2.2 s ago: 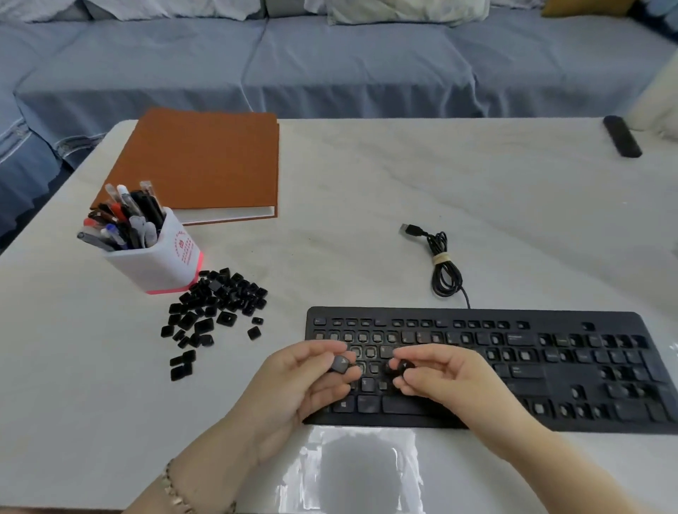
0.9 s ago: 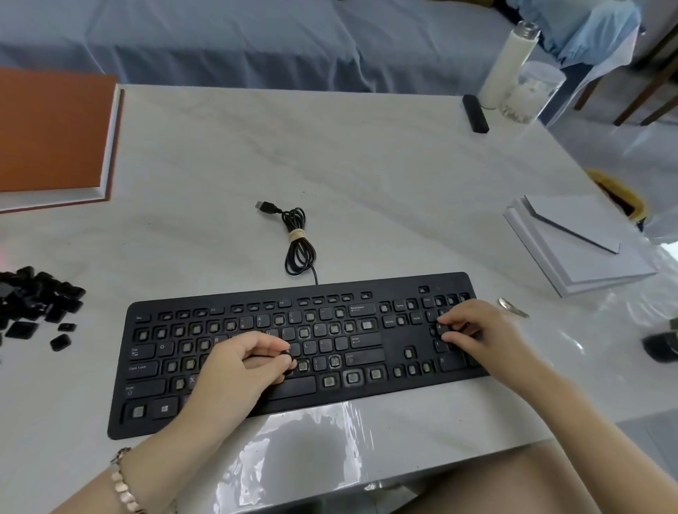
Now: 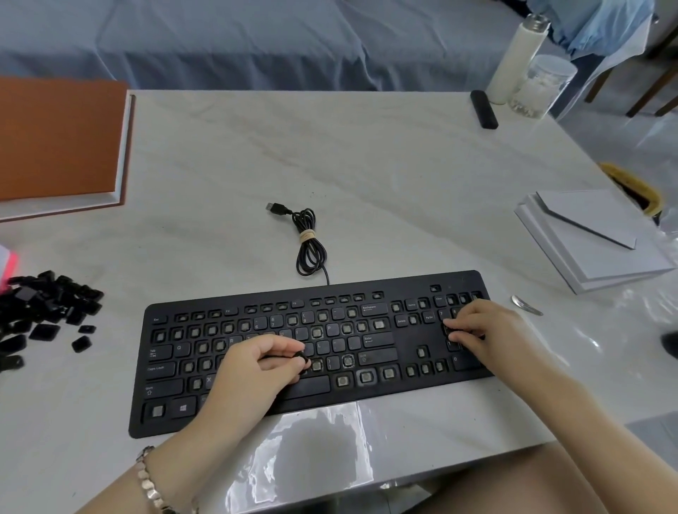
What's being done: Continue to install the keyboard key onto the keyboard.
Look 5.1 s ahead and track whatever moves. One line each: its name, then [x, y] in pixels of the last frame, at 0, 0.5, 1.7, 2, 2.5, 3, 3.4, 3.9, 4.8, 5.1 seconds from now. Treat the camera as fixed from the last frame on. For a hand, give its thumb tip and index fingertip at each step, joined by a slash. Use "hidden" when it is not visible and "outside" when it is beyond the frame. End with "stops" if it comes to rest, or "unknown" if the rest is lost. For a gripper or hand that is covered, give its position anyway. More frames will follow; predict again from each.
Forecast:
black keycap: [300, 356] [301, 358] [133, 359] [141, 372] [173, 368] stops
left hand: [300, 364]/[306, 351] [306, 365]/[309, 347] [152, 364]/[148, 347] [167, 373]/[162, 357] [190, 371]/[184, 359] [190, 371]/[182, 360] [191, 366]/[183, 360] [190, 371]/[181, 366] [188, 367]/[178, 364] [189, 366]/[184, 369]
right hand: [450, 333]/[443, 326] [463, 353]/[453, 329] [249, 309]/[258, 295] [247, 308]/[258, 293] stops

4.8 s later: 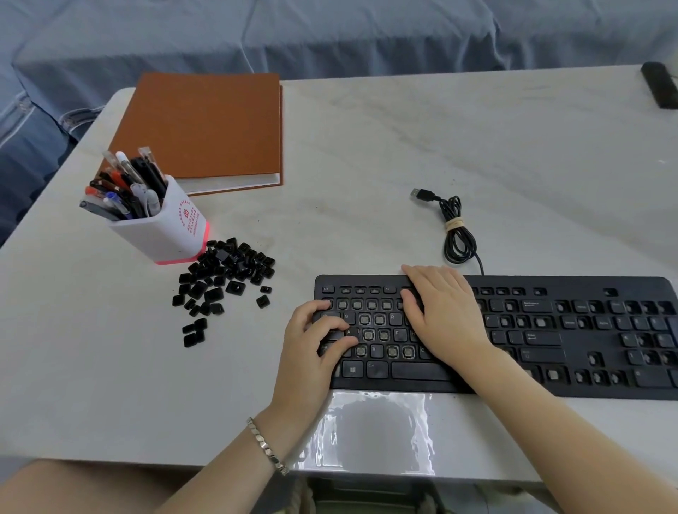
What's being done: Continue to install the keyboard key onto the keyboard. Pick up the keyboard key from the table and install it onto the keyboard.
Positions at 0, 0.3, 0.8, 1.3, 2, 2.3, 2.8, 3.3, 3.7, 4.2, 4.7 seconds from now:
wide black keycap: [235, 287] [235, 287] [235, 287] [235, 287] [235, 287] [260, 301] [236, 309] [270, 276] [325, 289] [417, 326] [405, 350]
wide black keycap: [214, 295] [214, 295] [214, 295] [214, 295] [186, 294] [173, 294] [146, 312] [188, 303] [269, 313] [302, 329] [291, 348]
left hand: [353, 335]/[355, 331] [353, 335]/[358, 336] [358, 334]/[328, 289] [351, 329]/[326, 285] [240, 304]/[237, 295] [192, 285]/[191, 288] [138, 301]/[156, 292] [189, 295]/[201, 284] [269, 308]/[286, 292] [305, 332]/[316, 319] [290, 335]/[287, 330]
right hand: [405, 287]/[407, 272] [406, 287]/[408, 272] [407, 287]/[408, 272] [406, 289]/[409, 278] [289, 284]/[275, 274] [253, 292]/[237, 288] [236, 303]/[229, 305] [272, 287]/[260, 262] [324, 312]/[311, 265] [404, 343]/[400, 300] [398, 362]/[397, 334]

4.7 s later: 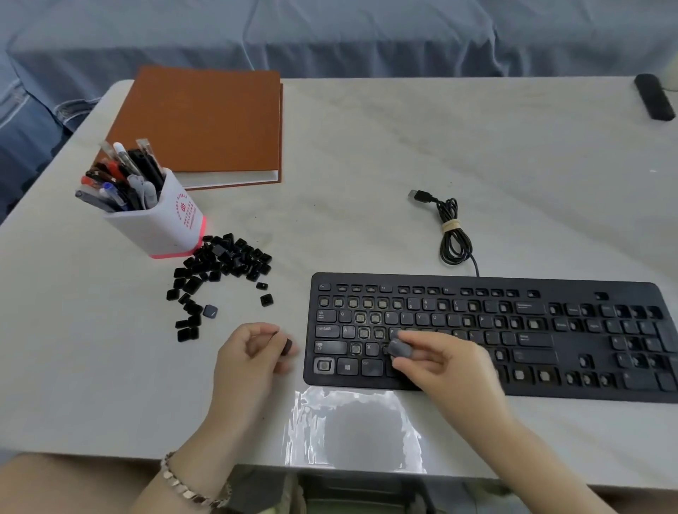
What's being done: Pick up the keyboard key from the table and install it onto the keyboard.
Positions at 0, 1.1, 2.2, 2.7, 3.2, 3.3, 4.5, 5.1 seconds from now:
wide black keycap: [399, 349] [324, 366] stops
wide black keycap: [285, 346] [283, 361] [275, 356] [370, 344] [549, 375] [562, 377] [542, 377] [529, 377]
left hand: [284, 332]/[282, 327] [301, 355]/[304, 346] [287, 349]/[303, 340] [377, 360]/[388, 333] [453, 371]/[454, 342] [454, 368]/[452, 335] [454, 369]/[452, 329] [453, 372]/[453, 337]
right hand: [392, 361]/[392, 333] [324, 369]/[326, 352] [333, 374]/[325, 369] [378, 347]/[374, 329] [535, 386]/[544, 359] [546, 388]/[554, 365] [544, 391]/[543, 372] [543, 367]/[538, 385]

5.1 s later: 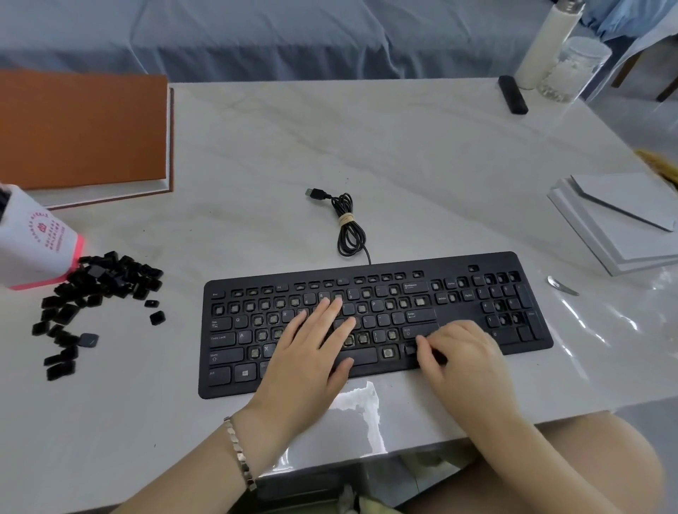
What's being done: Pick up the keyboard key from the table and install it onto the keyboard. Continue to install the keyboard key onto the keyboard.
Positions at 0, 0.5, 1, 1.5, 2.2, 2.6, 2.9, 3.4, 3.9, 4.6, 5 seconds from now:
wide black keycap: [415, 349] [433, 346] stops
black keycap: [88, 340] [88, 340] [88, 340] [124, 330] [254, 294] [370, 288] [445, 286] [497, 275] [494, 276] stops
black keycap: hidden hidden hidden hidden [125, 320] [265, 309] [293, 309] [341, 309] [361, 302] [349, 309] [350, 309]
left hand: [348, 358]/[351, 324] [105, 352]/[113, 334] [66, 360]/[65, 363] [79, 349]/[76, 332] [133, 321]/[126, 327] [271, 308]/[262, 310] [321, 311]/[319, 311] [335, 299]/[351, 306] [353, 291]/[373, 295] [343, 294]/[366, 305] [343, 294]/[366, 305]
right hand: [422, 338]/[424, 355] [228, 315]/[231, 329] [108, 328]/[89, 325] [111, 331]/[99, 325] [238, 310]/[238, 290] [363, 303]/[362, 269] [437, 290]/[434, 280] [495, 284]/[493, 269] [494, 285]/[483, 275] stops

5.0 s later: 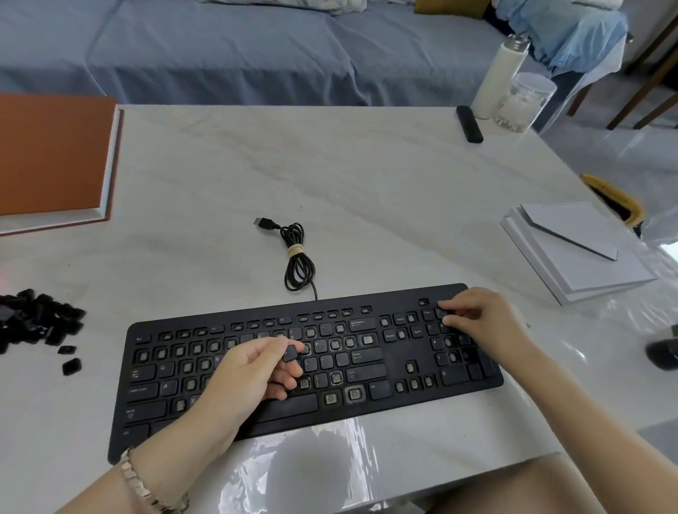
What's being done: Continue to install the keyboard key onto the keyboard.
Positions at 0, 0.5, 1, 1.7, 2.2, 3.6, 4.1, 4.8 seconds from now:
black keycap: [289, 353] [288, 352] [228, 368] [158, 380] [188, 384] stops
left hand: [283, 336]/[307, 348] [282, 338]/[304, 347] [218, 360]/[237, 355] [169, 385]/[167, 367] [190, 388]/[196, 370] [198, 379]/[167, 357] [109, 389]/[128, 368] outside
right hand: [442, 319]/[433, 304] [439, 325]/[439, 314] [342, 323]/[336, 305] [272, 327]/[273, 307] [268, 323]/[273, 307] [268, 323]/[272, 305] [264, 319]/[264, 301] [87, 370]/[77, 368]

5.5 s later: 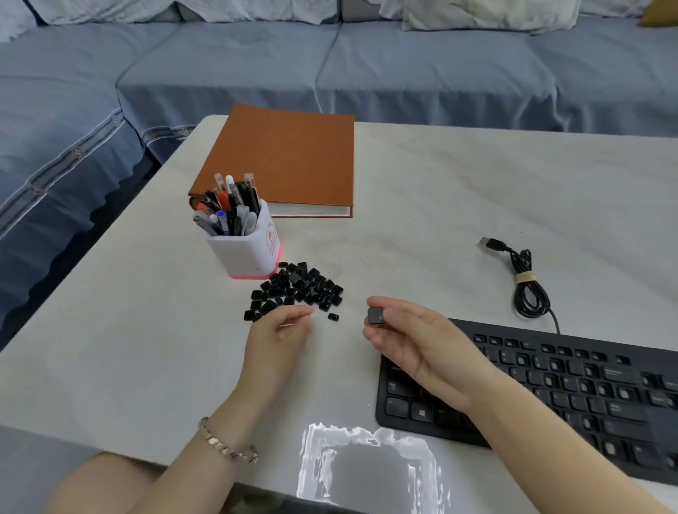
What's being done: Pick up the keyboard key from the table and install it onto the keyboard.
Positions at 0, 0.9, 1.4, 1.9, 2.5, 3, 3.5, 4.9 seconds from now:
black keycap: [375, 315] [513, 376] [496, 395] [470, 399] [483, 401] [476, 403] [489, 400] [484, 402]
small black keycap: [288, 323] [410, 367] [414, 384] stops
left hand: [306, 317]/[316, 308] [405, 379]/[409, 355] [410, 392]/[416, 373] stops
right hand: [377, 314]/[363, 305] [493, 380]/[493, 362] [485, 405]/[491, 389] [458, 404]/[457, 387] [471, 410]/[472, 391] [467, 411]/[465, 399] [481, 400]/[486, 399] [471, 398]/[470, 383]

